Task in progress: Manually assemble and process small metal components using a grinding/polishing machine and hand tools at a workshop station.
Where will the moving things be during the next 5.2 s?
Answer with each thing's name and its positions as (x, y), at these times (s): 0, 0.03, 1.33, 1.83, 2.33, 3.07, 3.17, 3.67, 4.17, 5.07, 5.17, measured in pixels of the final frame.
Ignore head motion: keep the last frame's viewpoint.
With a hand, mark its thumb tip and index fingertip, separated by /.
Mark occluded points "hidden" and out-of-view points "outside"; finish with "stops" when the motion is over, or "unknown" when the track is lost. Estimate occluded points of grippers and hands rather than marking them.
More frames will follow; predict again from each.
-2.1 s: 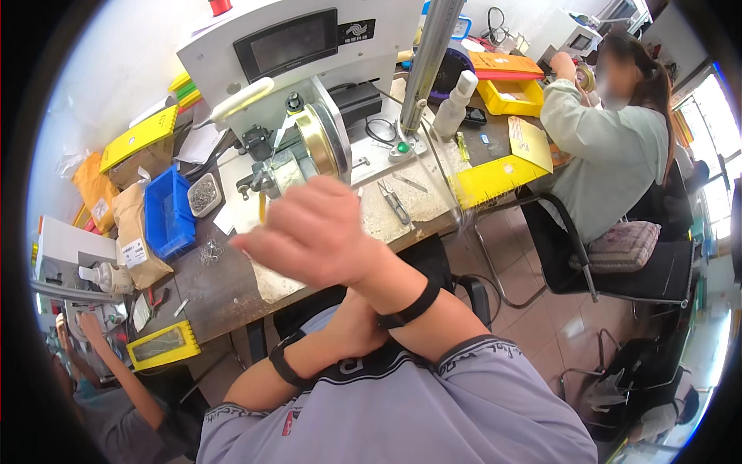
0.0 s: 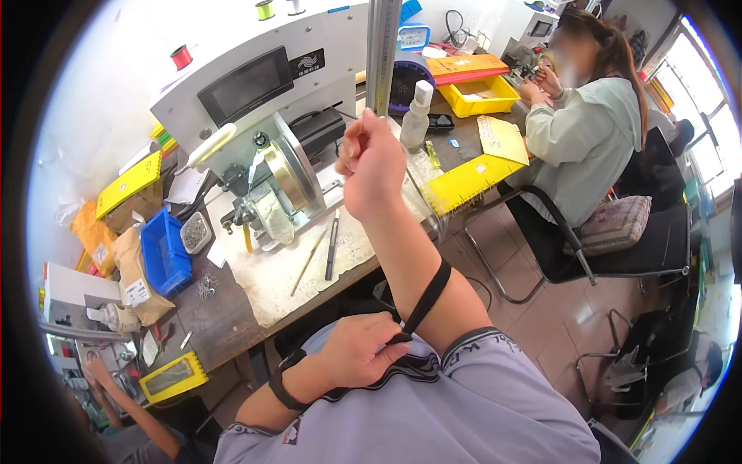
left hand: (408, 346)/(397, 336) (413, 347)/(402, 337) (379, 345)/(391, 331) (392, 333)/(393, 324) (413, 333)/(425, 325) (339, 304)/(344, 294) (331, 295)/(337, 285) (142, 267)/(144, 240) (89, 243)/(84, 225) (174, 188)/(177, 174) (219, 188)/(222, 178)
right hand: (352, 117)/(351, 142) (353, 120)/(352, 145) (429, 113)/(435, 134) (190, 263)/(198, 363) (163, 365)/(203, 438) (165, 361)/(200, 338) (175, 361)/(212, 336) (294, 251)/(295, 261) (247, 362)/(219, 339) (265, 365)/(277, 353) (269, 364)/(280, 353)

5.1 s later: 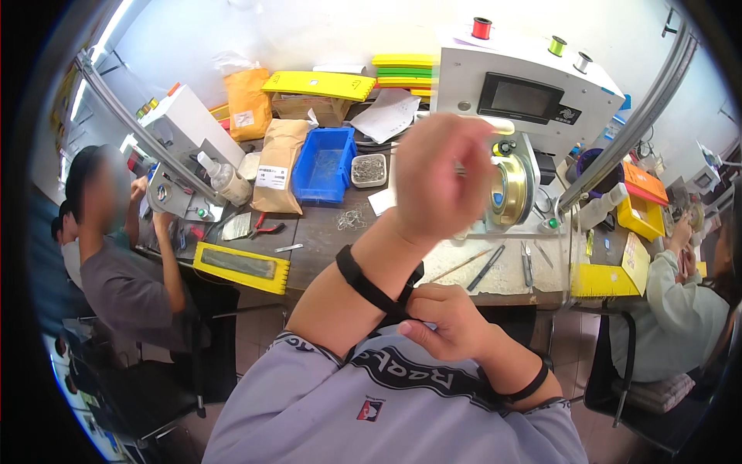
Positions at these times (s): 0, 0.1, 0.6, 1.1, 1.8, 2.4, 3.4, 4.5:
left hand: (473, 139)/(487, 132) (511, 174)/(528, 172) (520, 275)/(517, 271) (514, 313)/(513, 310) (481, 396)/(495, 392) (480, 399)/(488, 390) (475, 397)/(496, 384) (491, 378)/(490, 371)
right hand: (400, 328)/(416, 325) (402, 329)/(417, 326) (430, 335)/(427, 323) (424, 321)/(436, 313) (414, 329)/(413, 340) (428, 325)/(429, 338) (420, 377)/(414, 366) (429, 405)/(436, 375)

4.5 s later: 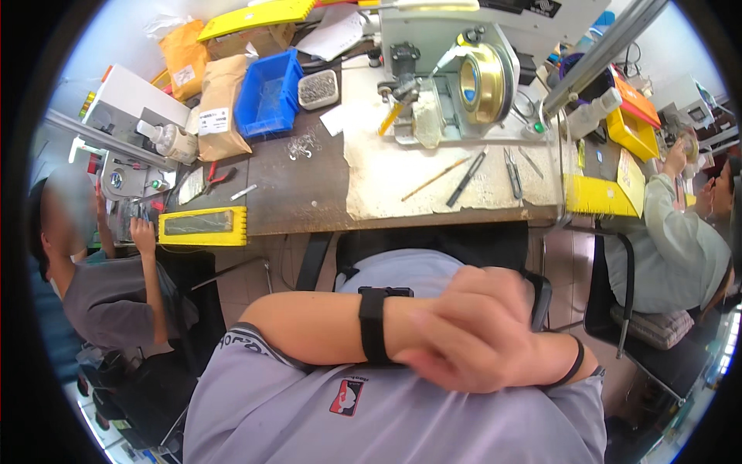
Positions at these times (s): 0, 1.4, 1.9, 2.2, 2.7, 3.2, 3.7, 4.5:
left hand: (488, 314)/(486, 305) (462, 31)/(453, 33) (467, 25)/(454, 31) (464, 23)/(451, 30) outside unknown
right hand: (415, 359)/(416, 324) (373, 234)/(389, 200) (371, 237)/(379, 222) (378, 249)/(386, 241) (381, 281)/(388, 269) (382, 268)/(376, 257) (366, 345)/(358, 336) (359, 341)/(357, 313)

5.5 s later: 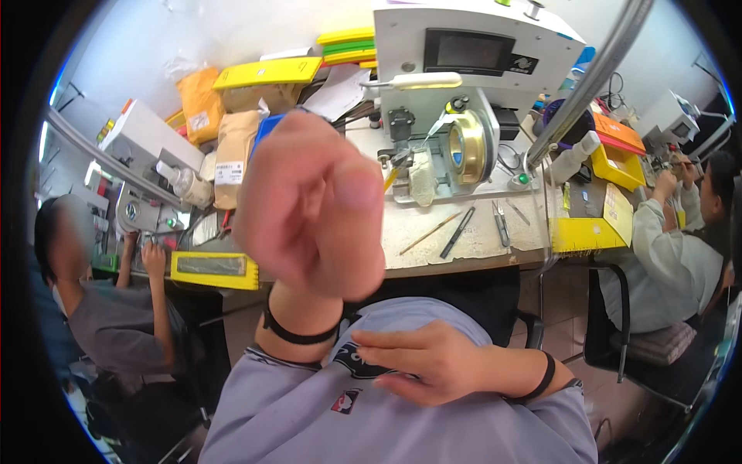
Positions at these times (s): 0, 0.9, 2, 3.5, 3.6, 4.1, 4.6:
small metal hook with thread: hidden hidden (411, 191) (409, 168) stops
left hand: (351, 178)/(354, 160) (351, 218)/(347, 217) (390, 170)/(392, 160) (375, 187)/(379, 196) (376, 185)/(380, 193) (369, 172)/(364, 188) (373, 186)/(368, 187)
right hand: (385, 382)/(365, 350) (494, 270)/(493, 265) (413, 190)/(417, 178) (418, 162)/(416, 167) (418, 164)/(415, 168) (412, 166)/(413, 169) (412, 165)/(412, 168)

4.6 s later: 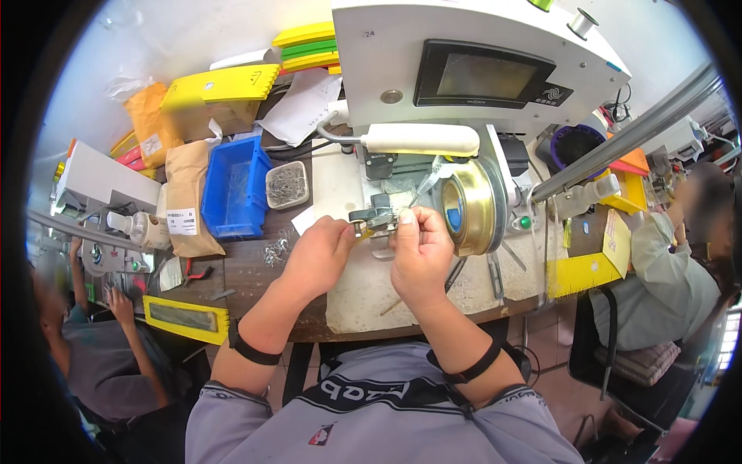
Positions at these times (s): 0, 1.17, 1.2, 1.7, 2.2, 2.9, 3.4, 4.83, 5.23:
small metal hook with thread: (394, 220) (394, 219) (394, 219) (391, 218) (393, 217) (408, 250) (405, 261) (416, 261) (404, 257)
left hand: (352, 233)/(345, 232) (365, 221)/(366, 212) (366, 221)/(365, 213) (346, 234)/(347, 231) (354, 222)/(356, 205) (358, 283)/(353, 278) (402, 273)/(398, 256) (404, 259)/(410, 266) (396, 263)/(397, 259)
right hand: (400, 216)/(399, 217) (401, 214)/(401, 215) (401, 214)/(401, 215) (399, 213)/(397, 215) (401, 210)/(397, 215) (411, 248)/(412, 256) (413, 256)/(411, 260) (417, 275)/(416, 265) (477, 280)/(483, 275)

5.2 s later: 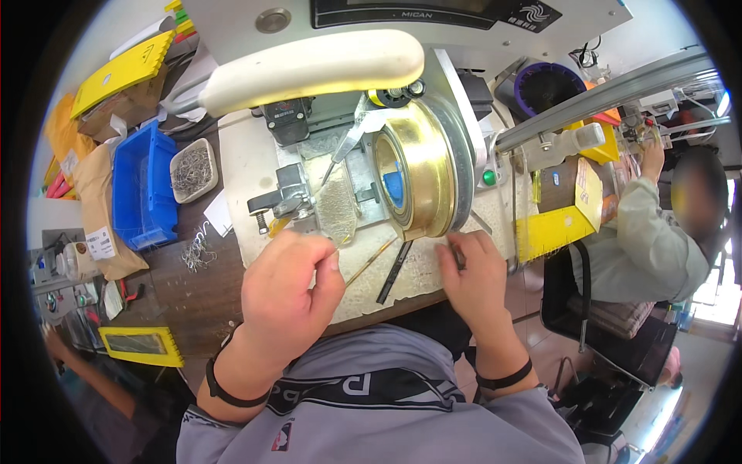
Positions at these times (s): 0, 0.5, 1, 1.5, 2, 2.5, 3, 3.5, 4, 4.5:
metal thread snips: (459, 258) (483, 269) (375, 253) (369, 248) (456, 265) (458, 236) (453, 235) (452, 236) (464, 243) (464, 243)
slim black tweezers: (394, 271) (394, 271) (394, 271) (394, 271) (394, 271) (394, 271) (394, 271) (394, 271) (410, 278) (458, 303)
small metal hook with thread: (336, 247) (346, 211) (354, 211) (353, 212) (350, 243) (348, 239) (349, 245) (335, 232) (341, 236) (345, 244)
left hand: (327, 257)/(327, 252) (333, 249)/(336, 244) (336, 251)/(340, 247) (337, 249)/(339, 247) (341, 253)/(340, 250) (338, 240)/(341, 241) (341, 244)/(343, 248) (330, 233)/(330, 238) (337, 233)/(336, 239) (333, 239)/(334, 247)
right hand: (437, 252)/(444, 247) (483, 268)/(473, 263) (374, 271)/(391, 235) (374, 267)/(386, 237) (441, 275)/(456, 248) (456, 246)/(467, 226) (455, 246)/(465, 225) (449, 248)/(454, 241) (395, 260)/(414, 269) (441, 291)/(445, 274)

